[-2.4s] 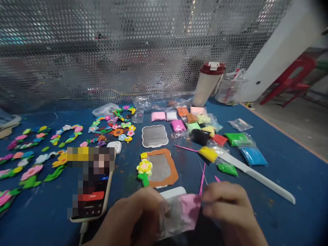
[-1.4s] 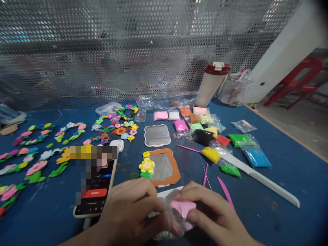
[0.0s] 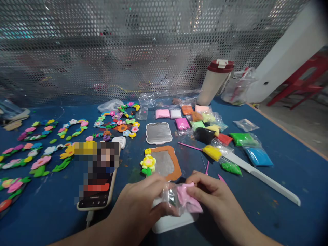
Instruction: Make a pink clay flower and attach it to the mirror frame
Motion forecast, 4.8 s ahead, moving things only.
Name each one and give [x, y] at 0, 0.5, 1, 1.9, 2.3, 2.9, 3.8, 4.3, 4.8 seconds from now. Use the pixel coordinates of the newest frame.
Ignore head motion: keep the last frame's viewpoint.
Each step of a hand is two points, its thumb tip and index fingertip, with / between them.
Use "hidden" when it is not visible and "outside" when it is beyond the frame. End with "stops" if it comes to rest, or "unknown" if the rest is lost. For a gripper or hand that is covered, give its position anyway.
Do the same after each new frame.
small clear plastic bag of pink clay: [180, 199] [172, 187] [176, 208] [189, 171] [189, 168] [190, 166] [179, 185] [177, 187] [175, 192]
small lump of pink clay: hidden hidden hidden [148, 163] [150, 165] [155, 169] [151, 178] [154, 180] hidden
left hand: [177, 208]/[177, 194] [169, 192]/[171, 182] [184, 213]/[175, 211] [154, 158]/[159, 153] [158, 162]/[158, 170] [165, 166]/[166, 162] [165, 178]/[159, 191] [166, 180]/[159, 192] [177, 195]/[176, 199]
right hand: [184, 185]/[188, 196] [183, 193]/[176, 174] [182, 204]/[180, 212] [197, 170]/[195, 168] [196, 167]/[194, 165] [196, 166]/[195, 164] [186, 188]/[183, 181] [184, 185]/[180, 180] [183, 187]/[184, 186]

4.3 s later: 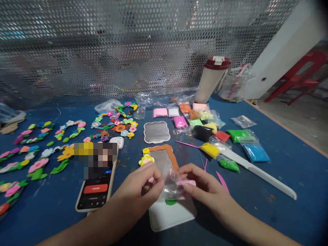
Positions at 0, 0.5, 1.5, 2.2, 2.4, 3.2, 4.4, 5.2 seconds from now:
small clear plastic bag of pink clay: [174, 186] [173, 190] [178, 175] [183, 205] [182, 221] [190, 227] [184, 193] [176, 196]
small lump of pink clay: [151, 180] hidden hidden [153, 181] hidden hidden [154, 197] hidden
left hand: [163, 179]/[156, 191] [175, 194]/[173, 198] [154, 166]/[161, 166] [170, 183]/[164, 193] [179, 199]/[172, 205] [176, 189]/[173, 200] [175, 193]/[182, 206] [160, 213]/[179, 224]
right hand: [182, 183]/[178, 178] [180, 185]/[182, 184] [185, 174]/[180, 165] [187, 183]/[176, 171] [178, 204]/[176, 188] outside/[186, 197] [186, 192]/[196, 188] [176, 183]/[184, 185]

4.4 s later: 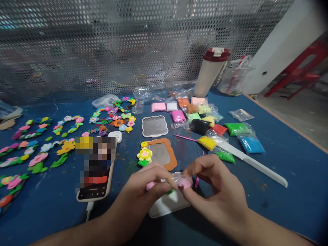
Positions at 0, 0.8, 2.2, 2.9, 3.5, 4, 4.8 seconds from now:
small clear plastic bag of pink clay: [179, 181] [171, 184] [191, 186] [204, 164] [198, 164] [186, 180] [186, 186]
small lump of pink clay: [150, 185] hidden hidden [172, 172] [159, 169] hidden hidden
left hand: [171, 182]/[177, 193] [155, 199]/[173, 208] [195, 245]/[198, 224] [172, 173]/[180, 181] [162, 165]/[156, 173] [193, 195]/[170, 190] [184, 184]/[192, 166]
right hand: [181, 181]/[191, 176] [171, 172]/[179, 174] unknown

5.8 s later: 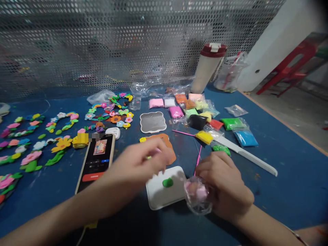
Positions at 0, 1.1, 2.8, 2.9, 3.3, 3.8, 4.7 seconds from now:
small clear plastic bag of pink clay: [197, 195] [180, 153] [173, 148] [164, 146] [171, 151] [173, 153] [178, 157]
small lump of pink clay: [158, 151] [154, 159] hidden hidden hidden hidden [153, 147]
left hand: [169, 148]/[169, 162] [167, 154]/[160, 175] unknown
right hand: [199, 177]/[199, 190] [183, 156]/[190, 156] [182, 144]/[176, 149] [181, 146]/[177, 156] [181, 146]/[168, 148] [182, 161]/[165, 157] [184, 158]/[179, 156]

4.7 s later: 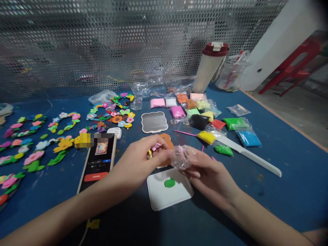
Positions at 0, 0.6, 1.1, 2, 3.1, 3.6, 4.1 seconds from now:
small clear plastic bag of pink clay: [181, 157] [180, 157] [182, 175] [179, 176] [184, 154] [181, 156] hidden
left hand: [174, 149]/[169, 155] [171, 150]/[165, 162] [175, 165]/[167, 177] [180, 160]/[169, 176] [177, 153]/[175, 150] [151, 148]/[166, 120] [167, 156]/[190, 141]
right hand: [187, 158]/[182, 156] [186, 153]/[199, 162] [179, 165]/[191, 171] [186, 174]/[196, 176] [193, 151]/[203, 158] [189, 153]/[200, 163] [189, 147]/[183, 155]

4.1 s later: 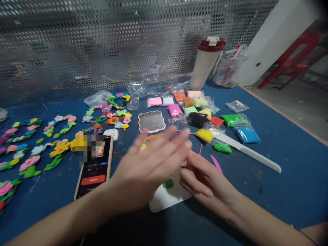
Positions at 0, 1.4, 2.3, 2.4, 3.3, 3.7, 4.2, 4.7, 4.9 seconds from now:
small clear plastic bag of pink clay: hidden [171, 149] [185, 139] [180, 142] [173, 163] [177, 164] [185, 161] [185, 169] [187, 176]
small lump of pink clay: hidden hidden [145, 136] [146, 136] [165, 149] [173, 160] [166, 160] [159, 160] [160, 164]
left hand: [162, 157]/[185, 142] [153, 150]/[171, 132] [162, 138]/[161, 140] [164, 141]/[163, 131] [166, 151]/[179, 137] [172, 162]/[186, 148] [160, 135]/[169, 136] [182, 181]/[178, 161] [188, 190]/[174, 171]
right hand: [185, 148]/[179, 156] [180, 154]/[177, 150] [183, 146]/[178, 144] [182, 146]/[180, 148] [180, 154]/[181, 148] [181, 152]/[182, 149] [190, 152]/[186, 144] [194, 159]/[187, 146] [185, 161]/[183, 149]

